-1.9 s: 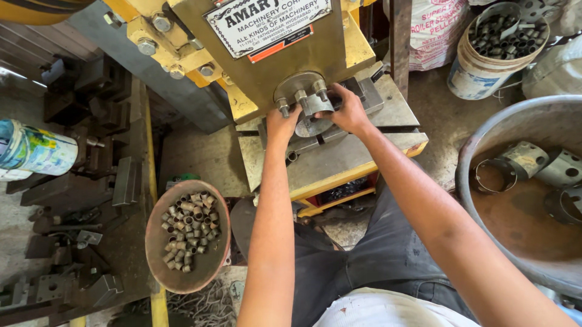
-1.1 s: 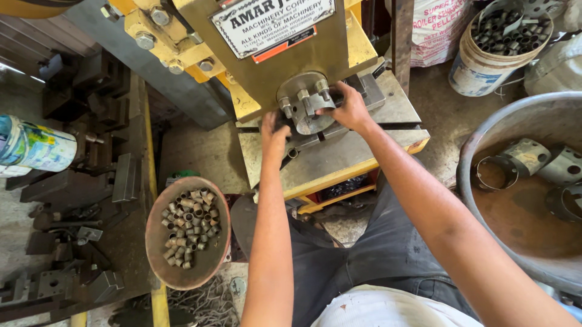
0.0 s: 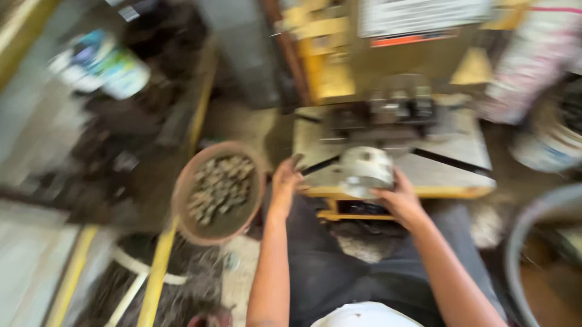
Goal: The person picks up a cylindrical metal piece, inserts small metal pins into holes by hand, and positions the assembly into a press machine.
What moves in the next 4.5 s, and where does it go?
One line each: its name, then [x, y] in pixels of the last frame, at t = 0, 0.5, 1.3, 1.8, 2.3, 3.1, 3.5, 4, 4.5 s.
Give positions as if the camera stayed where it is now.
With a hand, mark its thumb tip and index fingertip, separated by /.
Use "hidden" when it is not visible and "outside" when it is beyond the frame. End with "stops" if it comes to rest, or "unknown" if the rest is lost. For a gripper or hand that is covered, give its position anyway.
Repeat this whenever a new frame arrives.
perforated metal cylinder: [366, 172] [389, 185] [380, 123] stops
small hollow metal pin: hidden hidden [216, 209] [248, 188] [354, 119] hidden hidden hidden hidden
left hand: [296, 181]/[294, 164] [228, 211]/[206, 201] [230, 218]/[220, 208] [261, 186]/[252, 183] [370, 118]/[362, 112] [367, 114]/[357, 108] [373, 113]/[362, 106] [373, 113]/[365, 106] [324, 124]/[314, 111]
right hand: [374, 192]/[381, 165] [397, 201]/[401, 176] [391, 130]/[396, 110] [387, 133]/[394, 115] [379, 132]/[405, 104] [382, 130]/[395, 108] stops

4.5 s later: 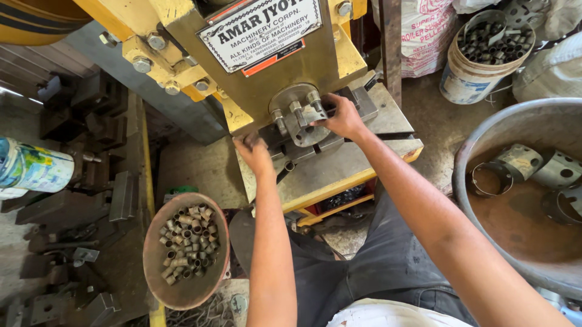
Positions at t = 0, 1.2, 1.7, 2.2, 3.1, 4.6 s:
perforated metal cylinder: [308, 124] [305, 137] [315, 197] [318, 176] [307, 124] [309, 123]
left hand: [261, 140]/[247, 131] [295, 153]/[278, 129] [230, 228]/[215, 224] [216, 258]/[198, 257] [289, 125]/[280, 121] [296, 116]/[288, 114]
right hand: [312, 125]/[319, 103] [315, 140]/[325, 103] [326, 205]/[325, 181] [328, 189]/[335, 161] [314, 128]/[315, 100] [312, 130]/[319, 100]

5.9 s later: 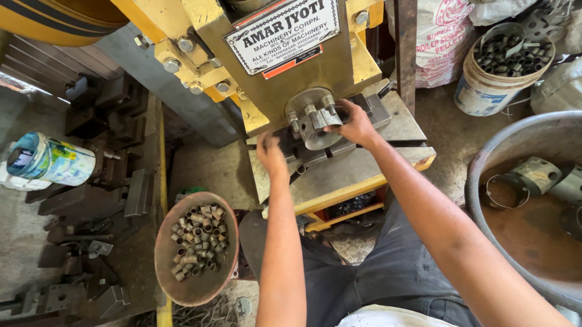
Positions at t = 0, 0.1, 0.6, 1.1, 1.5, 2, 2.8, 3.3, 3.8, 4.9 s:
perforated metal cylinder: [320, 128] [320, 128] [321, 129] [322, 129] [321, 141] [320, 187] [318, 167] [324, 128] stops
left hand: [275, 139]/[268, 131] [271, 150]/[266, 139] [267, 154]/[263, 142] [314, 144]/[295, 123] [312, 159]/[295, 137] [315, 214]/[296, 195] [216, 260]/[211, 262] [287, 168]/[275, 159] [313, 119]/[306, 122] [310, 126]/[304, 122]
right hand: [325, 132]/[332, 104] [325, 131]/[332, 103] [326, 131]/[333, 106] [326, 131]/[333, 109] [332, 150]/[341, 112] [335, 201]/[339, 179] [332, 183]/[336, 150] [336, 131]/[340, 107] [330, 134]/[339, 104] [325, 134]/[336, 107]

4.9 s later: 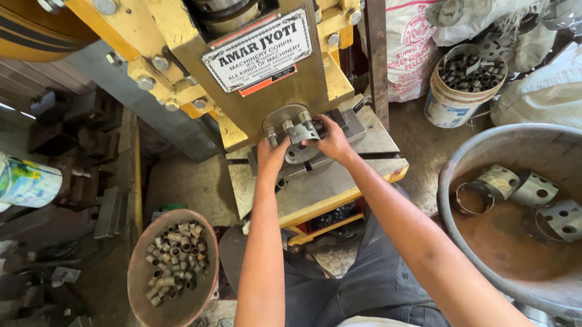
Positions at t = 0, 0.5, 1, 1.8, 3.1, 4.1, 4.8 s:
perforated metal cylinder: [301, 141] [299, 142] [300, 142] [301, 151] outside hidden hidden
perforated metal cylinder: [475, 198] [475, 198] [475, 198] [475, 198] [475, 198] hidden [356, 218]
left hand: [289, 138]/[282, 134] [290, 156]/[272, 138] [289, 154]/[274, 134] [295, 173]/[269, 139] [360, 223]/[365, 206] [313, 258]/[309, 244] [340, 239]/[326, 199]
right hand: [303, 146]/[313, 119] [303, 144]/[311, 119] [304, 142]/[311, 121] [313, 161]/[315, 132] outside [471, 214]/[477, 212] [358, 215]/[358, 185]

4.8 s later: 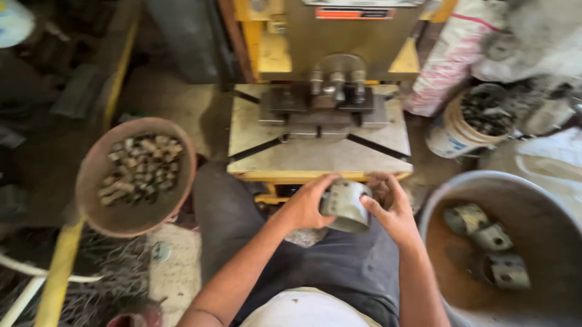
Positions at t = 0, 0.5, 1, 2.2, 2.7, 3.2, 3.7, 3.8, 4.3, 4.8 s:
perforated metal cylinder: [346, 205] [299, 201] [338, 189] [339, 186] [327, 116] [326, 111] [332, 114] [330, 116] stops
round pan of metal pins: [135, 177] [135, 177] [149, 181] [149, 189] [137, 191] stops
left hand: [333, 216]/[337, 174] [235, 192]/[222, 169] [183, 223]/[180, 217] [156, 217]/[139, 209] [160, 214]/[150, 208] [205, 161]/[189, 154] [325, 102]/[313, 102] [322, 102]/[307, 103] stops
right hand: [364, 199]/[373, 173] [303, 215]/[304, 187] [335, 202]/[336, 187] [333, 196]/[335, 179] [330, 125]/[348, 101] [332, 117]/[339, 102] [330, 120]/[344, 101] [330, 123]/[346, 99] [331, 123]/[349, 97] [324, 118]/[345, 97]

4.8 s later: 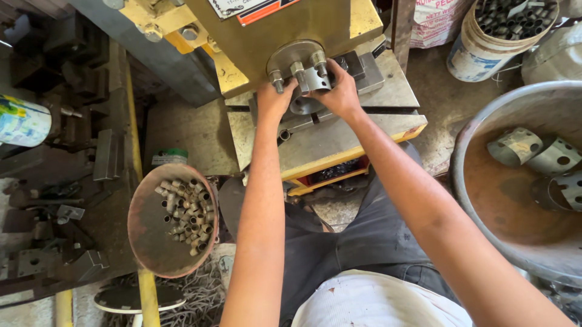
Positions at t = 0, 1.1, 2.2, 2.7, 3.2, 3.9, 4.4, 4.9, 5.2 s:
perforated metal cylinder: [311, 90] [309, 87] [305, 89] [309, 152] [322, 161] [301, 89] [307, 88] stops
small hollow metal pin: hidden hidden [275, 102] [284, 150] [311, 155] hidden hidden hidden hidden
small hollow metal pin: hidden hidden hidden hidden [187, 232] [228, 155] [267, 95] hidden hidden
left hand: [296, 79]/[286, 84] [296, 100]/[275, 80] [296, 115]/[265, 82] [223, 185]/[204, 178] [198, 223]/[188, 226] [242, 154]/[224, 149] [285, 88]/[275, 81] [290, 77]/[285, 80] [296, 75]/[294, 72]
right hand: [306, 94]/[320, 63] [304, 92]/[319, 63] [308, 108]/[328, 62] [316, 167]/[320, 135] [329, 173]/[324, 150] [310, 99]/[321, 63] [310, 94]/[317, 62] [311, 96]/[323, 61] [312, 94]/[322, 61]

